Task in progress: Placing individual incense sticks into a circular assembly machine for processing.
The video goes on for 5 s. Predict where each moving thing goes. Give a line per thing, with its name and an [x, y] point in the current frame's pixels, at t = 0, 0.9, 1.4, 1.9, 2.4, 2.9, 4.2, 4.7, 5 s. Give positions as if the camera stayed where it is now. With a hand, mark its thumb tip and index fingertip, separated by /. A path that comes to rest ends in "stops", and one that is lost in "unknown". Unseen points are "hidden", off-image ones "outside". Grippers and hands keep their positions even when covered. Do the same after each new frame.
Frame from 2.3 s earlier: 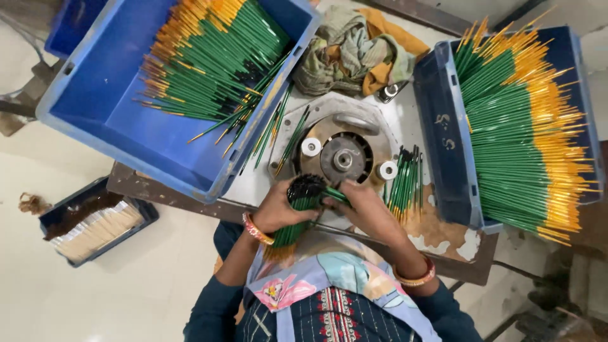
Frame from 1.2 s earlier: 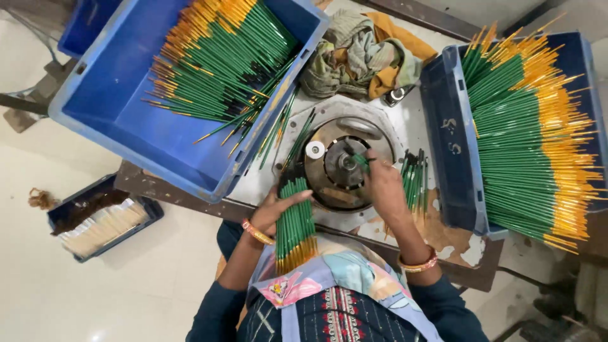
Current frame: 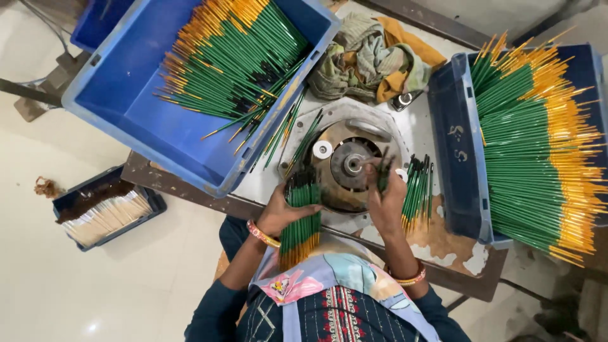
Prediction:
small bunch of green sticks: [384, 175] [368, 173] [403, 179] [364, 171] [407, 180] [383, 177] [363, 168] [335, 200] [368, 171]
left hand: [319, 205]/[316, 182] [321, 211]/[316, 186] [310, 204]/[309, 187] [303, 208]/[300, 195] [316, 205]/[312, 185] [314, 208]/[310, 194] [314, 206]/[311, 191] [328, 210]/[326, 180] [316, 200]/[313, 187]
right hand: [367, 168]/[368, 164] [363, 174]/[369, 160] [380, 181]/[381, 177] [363, 178]/[363, 163] [389, 172]/[393, 168] [366, 173]/[369, 165] [369, 181]/[373, 163] [337, 211]/[347, 200] [375, 183]/[380, 162]

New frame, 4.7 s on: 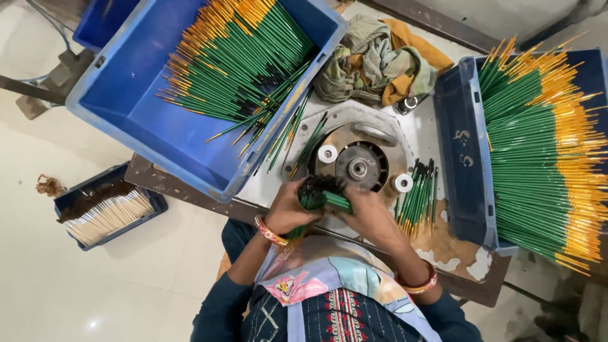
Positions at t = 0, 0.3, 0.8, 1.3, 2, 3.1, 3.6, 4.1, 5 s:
small bunch of green sticks: [336, 199] [368, 170] [344, 195] [363, 169] [364, 169] [370, 165] [365, 169] [354, 191] [337, 200]
left hand: [329, 209]/[327, 180] [317, 199]/[313, 186] [331, 209]/[329, 182] [311, 206]/[310, 194] [315, 199]/[312, 184] [310, 204]/[307, 195] [314, 199]/[309, 185] [321, 209]/[318, 188] [325, 212]/[324, 190]
right hand: [338, 210]/[348, 199] [375, 182]/[380, 161] [338, 204]/[347, 194] [367, 178]/[368, 162] [369, 185]/[375, 159] [365, 172]/[371, 159] [372, 179]/[376, 158] [342, 191]/[349, 183] [339, 202]/[346, 187]

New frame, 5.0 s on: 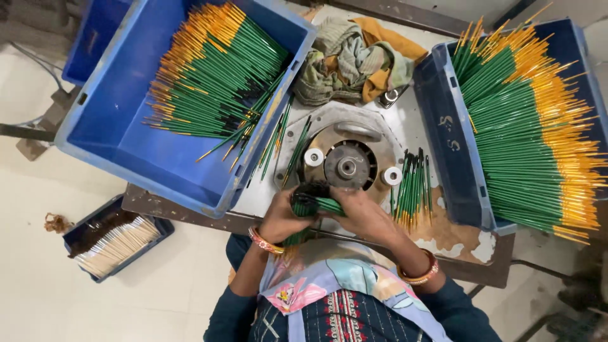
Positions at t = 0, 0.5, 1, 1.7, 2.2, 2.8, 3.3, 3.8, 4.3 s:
large bundle of green sticks with orange tips: [301, 214] [293, 221] [295, 213] [297, 222] [300, 228] [289, 216] [274, 223] [274, 215] [283, 217]
small bunch of green sticks: [329, 204] [351, 161] [390, 174] [362, 186] [356, 185] [363, 168] [369, 175] hidden hidden
single green stick with orange tip: hidden hidden hidden [329, 206] [328, 211] [374, 210] [374, 210] [374, 210] [369, 209]
left hand: [318, 217]/[316, 195] [304, 203]/[302, 194] [316, 205]/[310, 188] [309, 214]/[308, 200] [317, 225]/[317, 200] [300, 205]/[297, 198] [282, 210]/[278, 198] [281, 202]/[278, 195] [294, 203]/[289, 192]
right hand: [331, 206]/[336, 191] [357, 170]/[359, 154] [354, 182]/[364, 171] [343, 187]/[342, 181] [335, 203]/[341, 197] [366, 185]/[371, 158] [374, 193]/[377, 162] [474, 153]/[479, 130] [385, 208]/[383, 192]

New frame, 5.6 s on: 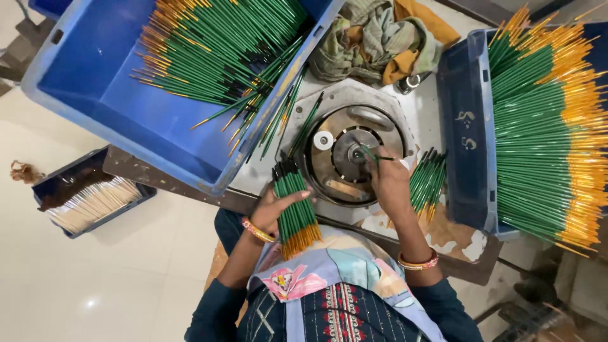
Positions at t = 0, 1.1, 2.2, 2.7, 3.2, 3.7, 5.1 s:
small bunch of green sticks: [371, 156] [377, 176] [377, 154] [372, 177] [380, 158] [394, 177] [361, 153]
left hand: [304, 193]/[302, 184] [311, 205]/[307, 187] [312, 191]/[309, 179] [312, 206]/[309, 183] [308, 193]/[308, 184] [309, 203]/[302, 189] [295, 196]/[294, 189]
right hand: [371, 158]/[375, 153] [376, 163]/[369, 161] [387, 155]/[392, 153] [371, 166]/[363, 166] [382, 170]/[388, 161] [372, 162]/[369, 160] [368, 168]/[371, 148]

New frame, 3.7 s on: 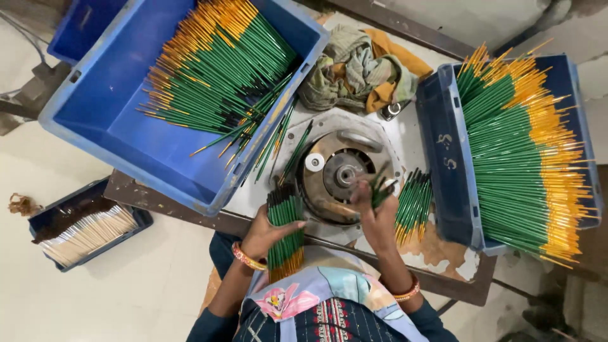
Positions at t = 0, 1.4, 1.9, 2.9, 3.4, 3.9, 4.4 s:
large bundle of green sticks with orange tips: [284, 233] [278, 227] [287, 225] [287, 224] [286, 230] [280, 220] [289, 228]
small bunch of green sticks: [380, 192] [349, 171] [355, 204] [356, 174] [343, 198] [356, 168] [355, 208]
left hand: [301, 220]/[295, 207] [287, 214]/[287, 208] [308, 220]/[305, 199] [300, 208]/[298, 199] [305, 222]/[302, 207] [289, 208]/[290, 202] [309, 223]/[307, 204]
right hand: [359, 179]/[356, 176] [357, 185]/[359, 166] [335, 214]/[342, 208] [368, 185]/[373, 173] [351, 195]/[349, 179] [362, 184]/[365, 164] [331, 220]/[336, 207]

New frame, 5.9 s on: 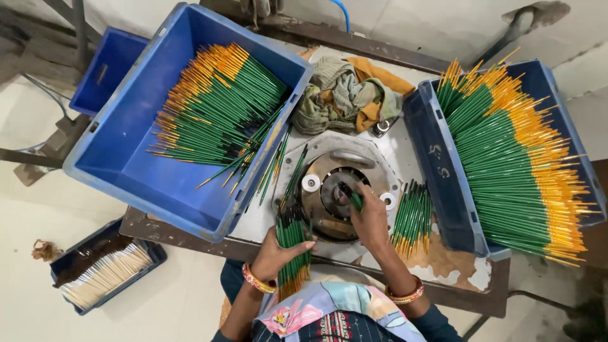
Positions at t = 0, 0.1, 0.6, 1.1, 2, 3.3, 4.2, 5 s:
large bundle of green sticks with orange tips: [293, 249] [291, 254] [292, 251] [277, 252] [282, 260] [289, 253] [282, 244] [285, 257]
small bunch of green sticks: [355, 199] [355, 202] [355, 230] [350, 199] [350, 204] [350, 205] [352, 197] [346, 204]
left hand: [308, 245]/[304, 234] [309, 245]/[305, 233] [311, 244]/[312, 233] [285, 240]/[285, 233] [290, 246]/[290, 239] [307, 250]/[304, 239] [288, 234]/[288, 228] [294, 238]/[295, 233]
right hand: [351, 204]/[352, 187] [349, 204]/[353, 190] [347, 232]/[349, 225] [354, 208]/[357, 194] [354, 208]/[355, 193] [348, 206]/[353, 196] [355, 210]/[359, 194] [357, 211]/[357, 194]

